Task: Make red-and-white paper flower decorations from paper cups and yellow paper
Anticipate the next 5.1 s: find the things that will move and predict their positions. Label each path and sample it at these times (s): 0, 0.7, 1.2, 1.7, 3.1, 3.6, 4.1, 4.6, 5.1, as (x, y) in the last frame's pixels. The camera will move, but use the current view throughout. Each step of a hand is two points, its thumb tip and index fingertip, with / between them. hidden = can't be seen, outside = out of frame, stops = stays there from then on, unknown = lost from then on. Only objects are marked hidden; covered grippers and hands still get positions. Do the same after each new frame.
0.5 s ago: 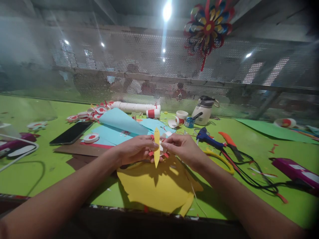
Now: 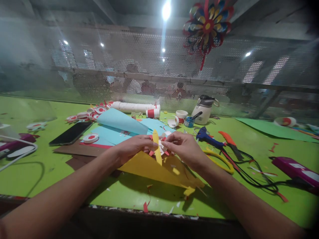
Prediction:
red-and-white paper cup flower with yellow petal: (158, 148) (162, 157) (163, 158) (162, 156) hidden (152, 150) (158, 146) (159, 142) (161, 141)
round white paper cup base with red center: (90, 138) (90, 138) (90, 138) (90, 138) (81, 138) (136, 123) (176, 131) (172, 133) (174, 136)
left hand: (158, 146)/(161, 147) (161, 156)/(164, 157) (162, 153)/(168, 162) (162, 156)/(168, 159) (158, 151)/(159, 151) (157, 141)/(166, 142) (160, 138)/(166, 146) (157, 146)/(167, 140) (160, 145)/(169, 138)
right hand: (161, 142)/(166, 147) (162, 139)/(164, 144) (163, 139)/(167, 143) (165, 136)/(165, 141) (86, 145)/(84, 139) (143, 118)/(135, 116) (186, 126)/(171, 125) (172, 141)/(170, 128) (176, 143)/(172, 127)

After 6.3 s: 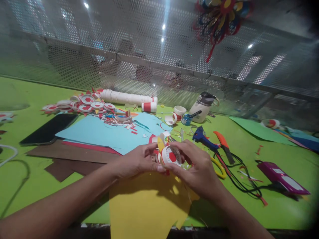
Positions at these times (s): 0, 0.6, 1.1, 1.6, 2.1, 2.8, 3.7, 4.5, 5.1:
red-and-white paper cup flower with yellow petal: (159, 152) (159, 153) (158, 154) (158, 153) (154, 139) (148, 133) (151, 141) (151, 143) (153, 143)
round white paper cup base with red center: (171, 156) (169, 155) (169, 155) (169, 155) (187, 134) (193, 141) (161, 141) stops
left hand: (168, 170)/(175, 149) (167, 171)/(171, 147) (166, 173)/(168, 146) (166, 170)/(167, 146) (158, 150)/(164, 139) (151, 144)/(149, 127) (159, 157)/(159, 136) (161, 159)/(159, 138) (160, 157)/(158, 140)
right hand: (165, 164)/(168, 147) (165, 165)/(167, 144) (168, 163)/(168, 144) (167, 165)/(169, 144) (189, 131)/(183, 126) (199, 140)/(190, 131) (163, 146)/(162, 131) (164, 152)/(161, 135) (163, 149)/(159, 136)

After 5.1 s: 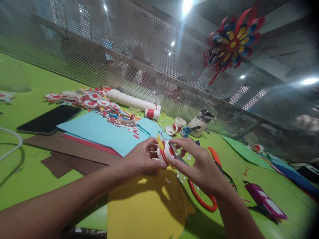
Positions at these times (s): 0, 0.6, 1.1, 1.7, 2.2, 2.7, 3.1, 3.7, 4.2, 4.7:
red-and-white paper cup flower with yellow petal: (161, 151) (160, 149) (161, 152) (161, 153) (161, 153) (161, 152) (164, 152) (164, 156) (159, 157) (163, 155)
round white paper cup base with red center: (169, 152) (169, 152) (170, 154) (170, 155) (170, 155) (168, 153) (170, 153) (167, 151) (162, 151) (161, 149)
left hand: (169, 165)/(165, 148) (169, 164)/(161, 148) (173, 169)/(165, 147) (172, 169)/(165, 147) (171, 167)/(163, 147) (169, 165)/(166, 149) (168, 159)/(172, 155) (166, 152)/(171, 154) (165, 152)/(165, 156) (164, 150)/(170, 150)
right hand: (170, 158)/(168, 144) (169, 162)/(169, 145) (171, 165)/(172, 144) (172, 168)/(171, 145) (170, 166)/(170, 145) (172, 159)/(168, 145) (173, 160)/(168, 146) (170, 156)/(168, 145) (160, 157)/(162, 147) (173, 147)/(168, 151)

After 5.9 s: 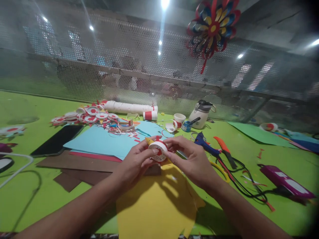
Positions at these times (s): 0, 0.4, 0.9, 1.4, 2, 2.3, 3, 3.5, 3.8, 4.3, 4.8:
red-and-white paper cup flower with yellow petal: (157, 145) (157, 146) (160, 150) (163, 151) (164, 155) (164, 155) (163, 156) (159, 151) (159, 151) (160, 149) (161, 147)
left hand: (161, 149)/(162, 140) (163, 148)/(164, 143) (162, 148)/(161, 146) (162, 147)/(158, 141) (163, 156)/(161, 142) (162, 155)/(161, 142) (164, 152)/(161, 144) (159, 146)/(158, 144) (159, 145)/(156, 146) (159, 143)/(156, 149) (164, 148)/(157, 137)
right hand: (165, 152)/(162, 145) (164, 153)/(163, 144) (163, 154)/(160, 146) (167, 149)/(163, 145) (165, 151)/(169, 157) (166, 152)/(168, 158) (164, 150)/(165, 154) (164, 159)/(165, 155) (159, 157)/(162, 154) (160, 153)/(164, 152) (159, 154)/(163, 152)

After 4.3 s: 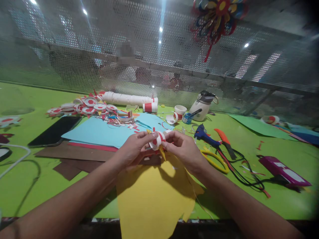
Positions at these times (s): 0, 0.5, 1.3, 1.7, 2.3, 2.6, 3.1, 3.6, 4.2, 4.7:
red-and-white paper cup flower with yellow petal: (160, 139) (161, 137) (163, 138) (163, 137) (162, 137) (160, 139) (156, 139) stops
left hand: (159, 132)/(156, 139) (164, 138)/(157, 128) (164, 138)/(159, 123) (162, 141)/(162, 130) (161, 134)/(161, 124) (161, 140)/(155, 120) (160, 139)/(150, 120) (156, 133)/(155, 135) (152, 129)/(155, 132) (158, 137)/(159, 132)
right hand: (160, 143)/(164, 142) (159, 143)/(164, 142) (166, 142)/(168, 145) (166, 143)/(167, 146) (167, 139)/(167, 142) (169, 137)/(169, 139) (170, 135)/(164, 137) (161, 141)/(163, 145) (161, 146)/(161, 148) (163, 147)/(159, 144)

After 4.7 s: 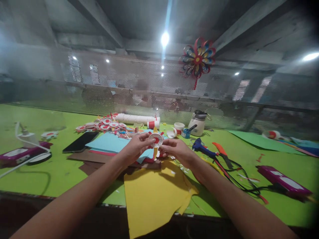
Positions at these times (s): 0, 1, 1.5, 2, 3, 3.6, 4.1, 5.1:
red-and-white paper cup flower with yellow petal: (156, 143) (158, 142) (157, 141) (157, 142) (157, 142) (156, 142) (156, 142) (160, 149)
left hand: (157, 139)/(158, 138) (159, 143)/(162, 136) (157, 143)/(159, 137) (159, 145)/(160, 139) (160, 145)/(160, 143) (159, 142)/(157, 145) (159, 143)/(157, 145) (157, 139)/(159, 142)
right hand: (161, 146)/(159, 147) (165, 144)/(163, 141) (166, 142)/(166, 140) (167, 142)/(167, 144) (165, 143)/(165, 146) (163, 146)/(161, 143) (161, 145)/(160, 143) (164, 141)/(165, 140)

